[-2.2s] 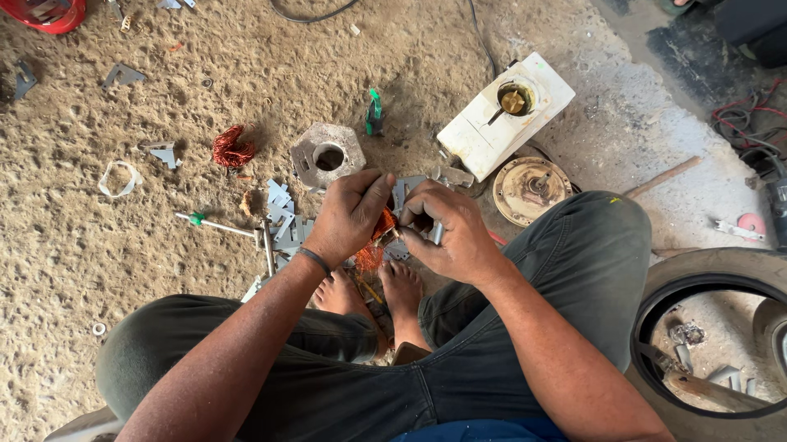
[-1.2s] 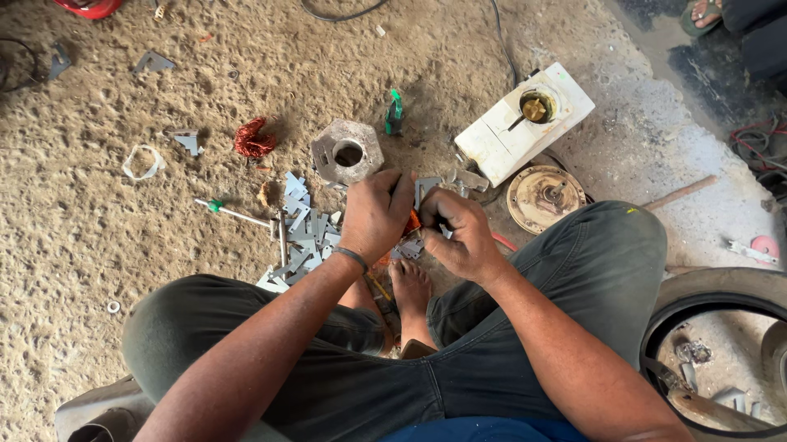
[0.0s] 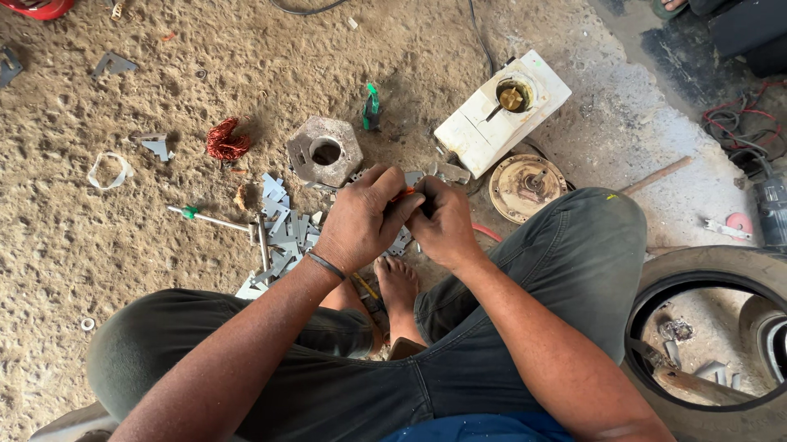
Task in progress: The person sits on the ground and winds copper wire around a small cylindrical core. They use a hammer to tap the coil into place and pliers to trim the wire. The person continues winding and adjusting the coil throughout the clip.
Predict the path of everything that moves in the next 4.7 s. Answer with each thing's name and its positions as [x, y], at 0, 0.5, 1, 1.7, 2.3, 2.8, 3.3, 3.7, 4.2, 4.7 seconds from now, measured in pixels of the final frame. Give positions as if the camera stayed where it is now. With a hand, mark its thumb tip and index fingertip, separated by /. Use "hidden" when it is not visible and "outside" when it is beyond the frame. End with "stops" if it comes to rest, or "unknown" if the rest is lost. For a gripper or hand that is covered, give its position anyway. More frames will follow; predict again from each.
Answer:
copper wire coil on a small core: [403, 195] [387, 197] [388, 189] [379, 195] [370, 180] [361, 181] [383, 188] [395, 198] [359, 194] [345, 180]
left hand: [419, 199]/[399, 193] [387, 169]/[384, 180] [404, 194]/[387, 189] [376, 165]/[382, 179] [373, 169]/[368, 171] [362, 161]/[353, 169] [400, 183]/[373, 177] [406, 201]/[385, 189] [358, 165]/[366, 172] [335, 144]/[351, 159]
right hand: [407, 200]/[408, 205] [406, 207]/[407, 197] [411, 200]/[407, 197] [410, 198]/[415, 172] [395, 210]/[394, 184] [430, 181]/[435, 162] [409, 196]/[417, 195] [426, 189]/[432, 192] [429, 191]/[427, 173] [400, 199]/[397, 191]

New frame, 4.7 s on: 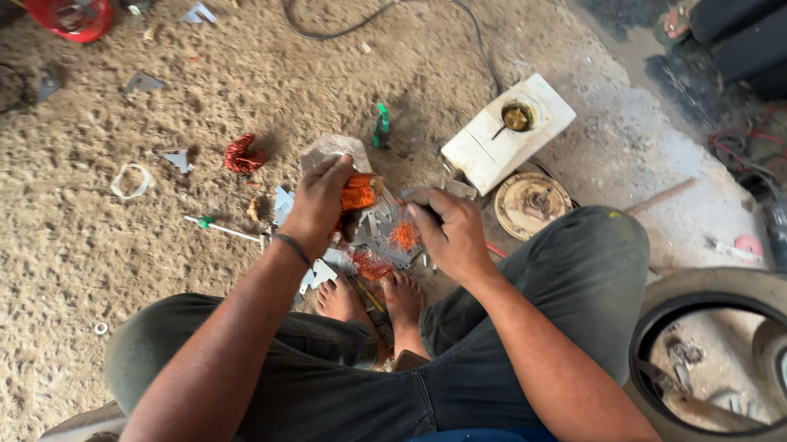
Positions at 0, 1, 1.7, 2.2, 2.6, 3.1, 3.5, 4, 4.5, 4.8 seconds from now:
copper wire coil on a small core: [357, 193] [384, 202] [380, 203] [354, 177] [368, 188] [379, 192] [374, 193] [355, 161] [380, 190] [366, 190]
left hand: [349, 158]/[363, 173] [379, 173]/[374, 187] [379, 177]/[370, 193] [346, 151]/[350, 172] [368, 167]/[350, 179] [387, 178]/[365, 189] [381, 179]/[360, 186] [362, 156]/[356, 151] [381, 178]/[378, 177] [371, 168]/[357, 172]
right hand: [408, 211]/[405, 203] [433, 188]/[440, 194] [404, 213]/[401, 189] [399, 230]/[393, 230] [428, 208]/[428, 173] [408, 204]/[409, 205] [417, 204]/[409, 199] [428, 216]/[417, 219] [394, 221]/[393, 185] [392, 222]/[394, 214]

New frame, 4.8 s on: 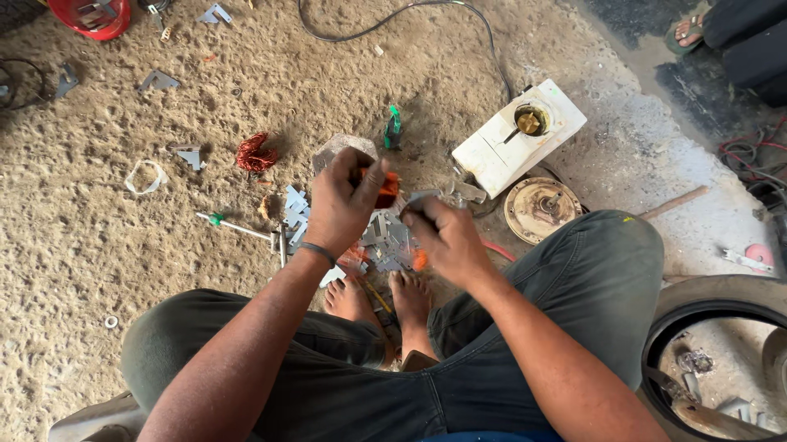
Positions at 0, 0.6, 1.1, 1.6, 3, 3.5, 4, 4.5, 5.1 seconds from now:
copper wire coil on a small core: [382, 188] [380, 167] [350, 172] [396, 209] [395, 207] [371, 177] [376, 183] [396, 199] [354, 163]
left hand: [389, 166]/[374, 171] [391, 155]/[370, 153] [352, 143]/[342, 150] [399, 176]/[396, 183] [399, 172]/[378, 186] [363, 136]/[358, 162] [367, 143]/[348, 168] [394, 162]/[374, 180] [340, 122]/[337, 151]
right hand: [408, 220]/[409, 213] [435, 206]/[434, 204] [418, 226]/[419, 210] [417, 226]/[411, 210] [412, 222]/[410, 201] [413, 241]/[400, 244] [433, 206]/[437, 174] [401, 223]/[404, 216] [423, 216]/[412, 212]

